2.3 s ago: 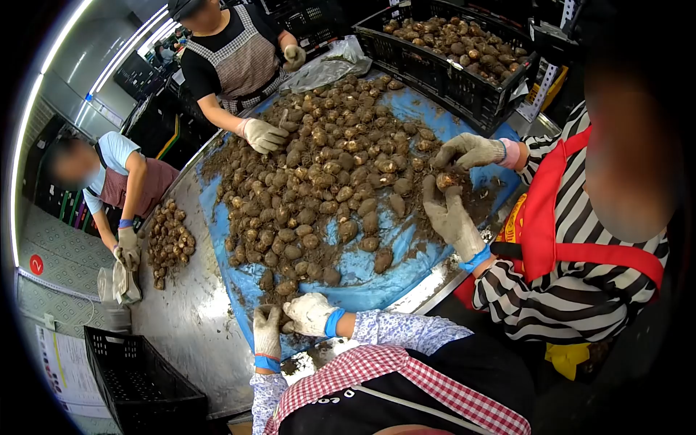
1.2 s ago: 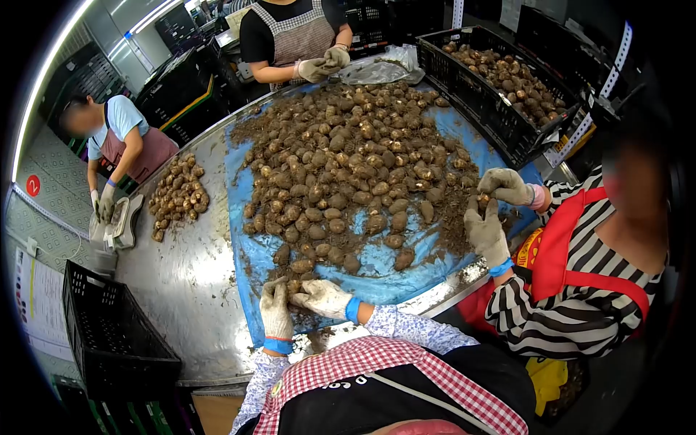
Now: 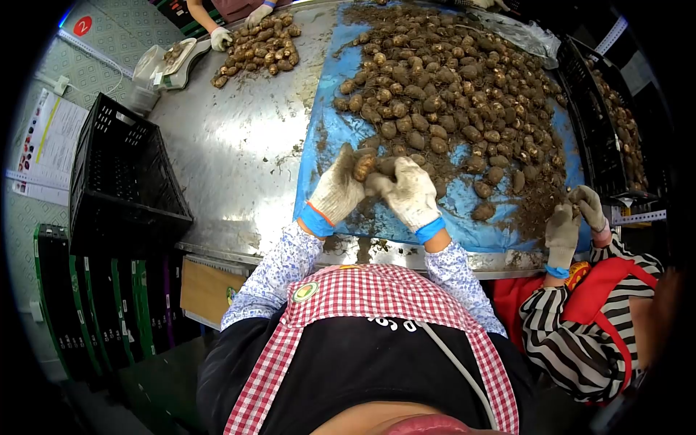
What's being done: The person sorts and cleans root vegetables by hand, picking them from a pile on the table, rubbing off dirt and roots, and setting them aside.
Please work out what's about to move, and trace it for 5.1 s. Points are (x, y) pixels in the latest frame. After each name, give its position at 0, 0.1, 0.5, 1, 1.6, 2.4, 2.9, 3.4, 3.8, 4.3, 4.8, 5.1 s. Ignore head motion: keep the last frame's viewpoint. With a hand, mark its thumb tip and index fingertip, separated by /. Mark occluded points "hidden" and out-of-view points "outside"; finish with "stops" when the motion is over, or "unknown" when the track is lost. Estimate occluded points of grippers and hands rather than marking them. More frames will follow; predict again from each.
small muddy taro root: (364, 166) (370, 171) (344, 164) (321, 150) hidden hidden hidden hidden hidden hidden hidden hidden
oval brown taro root: hidden hidden hidden hidden (442, 128) (398, 166) (361, 198) (346, 197) (329, 172) (340, 176) (345, 172) (325, 182)
left hand: (345, 146)/(374, 149) (359, 153)/(380, 160) (330, 146)/(356, 154) (318, 127)/(330, 137) (297, 131)/(310, 127) (360, 166)/(358, 150) (353, 177)/(355, 163) (336, 191)/(350, 184) (316, 172)/(323, 154) (336, 191)/(337, 159) (338, 184)/(341, 162) (318, 151)/(326, 144)
right hand: (378, 177)/(393, 167) (369, 180)/(383, 175) (382, 154)/(386, 158) (430, 140)/(425, 138) (442, 142)/(437, 129) (373, 158)/(368, 153) (362, 180)/(351, 188) (343, 201)/(352, 200) (364, 187)/(370, 180) (341, 189)/(342, 185) (345, 170)/(345, 164) (332, 185)/(331, 160)

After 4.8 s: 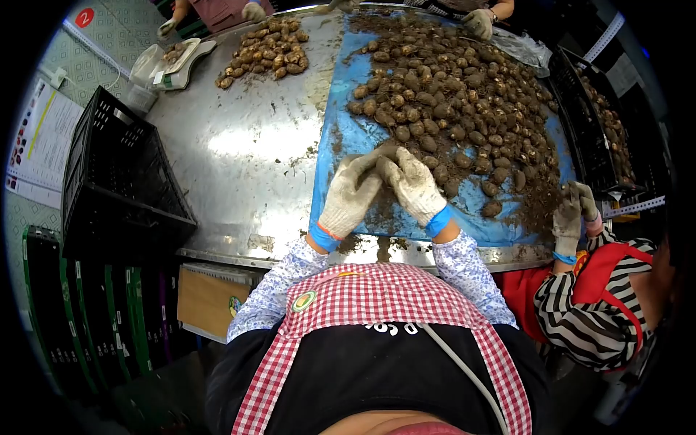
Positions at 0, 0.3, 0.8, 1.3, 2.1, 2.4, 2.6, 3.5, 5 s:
oval brown taro root: (381, 166) (368, 175) (377, 162) (384, 174) (373, 159) (308, 84) (311, 74) stops
taro root with orange patch: hidden hidden hidden hidden hidden hidden (449, 128) (388, 164) (379, 165)
left hand: (377, 178)/(378, 157) (358, 145)/(362, 139) (382, 165)/(379, 150) (368, 158)/(371, 155) (365, 144)/(376, 154) (321, 94)/(307, 90) (349, 108)/(345, 104) (374, 148)/(400, 155) (364, 157)/(377, 157)
right hand: (386, 163)/(382, 158) (378, 176)/(376, 152) (393, 166)/(393, 152) (386, 177)/(385, 161) (431, 175)/(425, 175) (457, 137)/(462, 125) (444, 131)/(458, 121) (401, 169)/(403, 160) (383, 188)/(393, 184)

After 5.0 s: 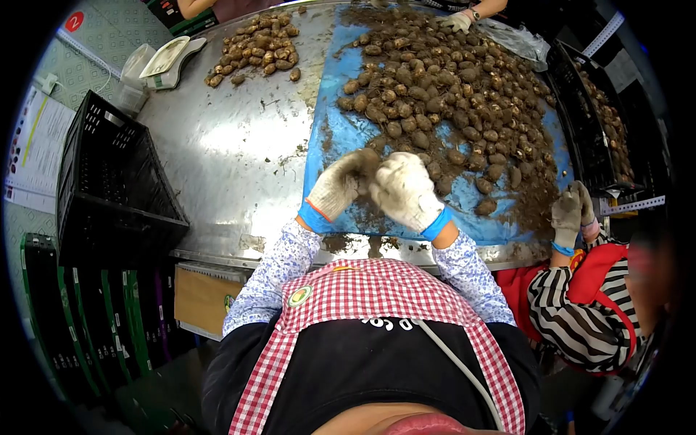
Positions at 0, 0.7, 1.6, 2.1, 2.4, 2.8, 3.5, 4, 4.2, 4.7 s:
taro root with orange patch: (368, 165) (379, 154) (387, 159) (390, 167) (381, 156) (392, 164) (392, 161) (383, 176) (383, 171) (377, 164)
left hand: (352, 157)/(366, 156) (370, 151)/(376, 138) (382, 161)/(382, 140) (394, 179)/(382, 136) (384, 172)/(372, 133) (391, 179)/(382, 144) (390, 169)/(377, 137) (367, 165)/(385, 157) (375, 166)/(379, 155) (385, 180)/(366, 132)
right hand: (371, 190)/(381, 186) (383, 166)/(388, 151) (412, 139)/(412, 135) (400, 142)/(408, 144) (410, 151)/(404, 140) (411, 139)/(413, 140) (409, 143)/(408, 149) (391, 164)/(388, 149) (389, 158)/(386, 148) (376, 169)/(379, 144)

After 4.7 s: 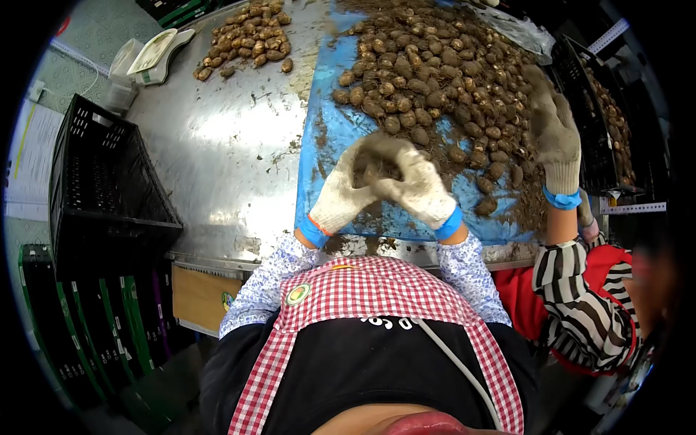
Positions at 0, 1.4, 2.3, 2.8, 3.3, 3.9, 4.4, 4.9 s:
taro root with orange patch: (375, 171) (372, 164) (366, 164) (363, 162) (391, 179) (422, 190) (444, 205) (466, 196)
left hand: (384, 187)/(363, 134) (353, 154)/(381, 142) (342, 151)/(380, 157) (355, 170)/(365, 157) (388, 178)/(393, 163) (421, 187)/(427, 177) (446, 193)/(444, 185) (473, 204)/(464, 186)
right hand: (375, 177)/(378, 149) (409, 162)/(406, 160) (400, 179)/(408, 175) (381, 210)/(392, 208) (393, 205)/(408, 207) (434, 202)/(441, 206) (446, 219)/(455, 204) (471, 212)/(472, 195)

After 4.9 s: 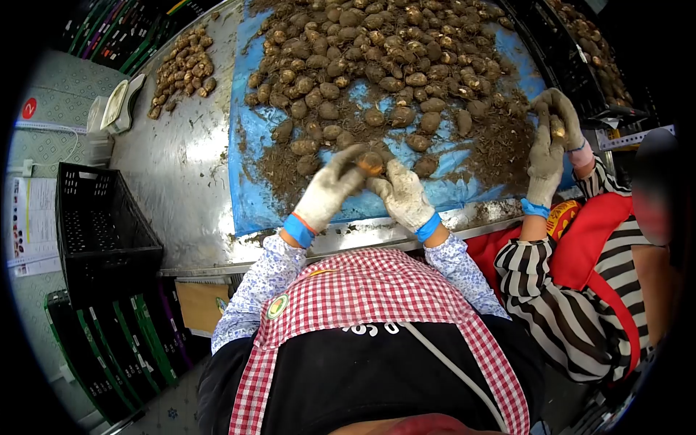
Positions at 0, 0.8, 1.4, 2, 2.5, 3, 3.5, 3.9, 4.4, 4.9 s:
taro root with orange patch: (370, 164) (371, 176) (284, 88) (223, 35) stops
taro root with pale tip: (401, 115) (401, 115) (403, 115) (364, 149) (359, 159) (346, 174) (353, 184) (346, 155) (353, 165) (367, 162)
left hand: (363, 173)/(361, 153) (365, 181)/(366, 158) (220, 103)/(226, 99) (344, 136)/(368, 138) (350, 167)/(348, 155) (330, 158)/(350, 167) (339, 154)/(360, 168) (315, 148)/(331, 142) (335, 164)/(340, 145) (359, 182)/(366, 165)
right hand: (372, 182)/(372, 161) (368, 191)/(367, 189) (404, 126)/(404, 106) (362, 147)/(367, 120) (364, 156)/(368, 151) (346, 181)/(358, 168) (353, 187)/(353, 169) (342, 183)/(368, 180) (350, 175)/(350, 179) (372, 176)/(387, 171)

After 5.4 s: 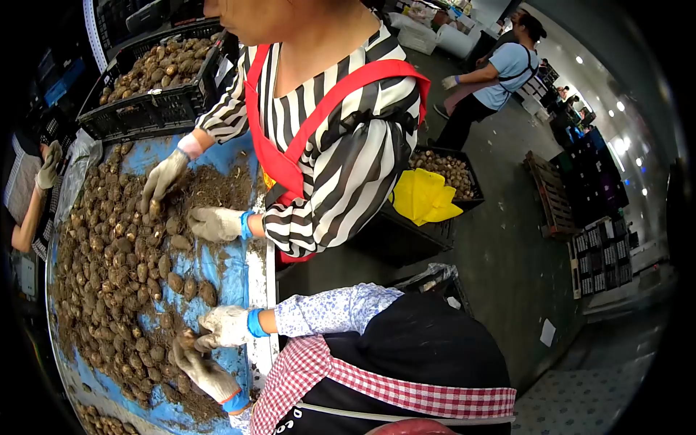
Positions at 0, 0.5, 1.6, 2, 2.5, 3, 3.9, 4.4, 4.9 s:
taro root with pale tip: (187, 337) (195, 362) (210, 371) (220, 368) (211, 376) (219, 369) (214, 358) (214, 363) (211, 367)
left hand: (187, 350)/(176, 337) (188, 377)/(184, 362) (207, 381)/(202, 360) (216, 375)/(209, 358) (212, 378)/(205, 361) (206, 375)/(202, 367) (198, 373)/(207, 371) (202, 370)/(201, 367) (204, 370)/(202, 360)
right hand: (202, 341)/(217, 330) (216, 343)/(222, 337) (189, 342)/(191, 337) (205, 363)/(200, 355) (212, 378)/(206, 373) (229, 379)/(205, 361) (219, 362)/(203, 350) (225, 371)/(199, 353) (220, 374)/(190, 360)

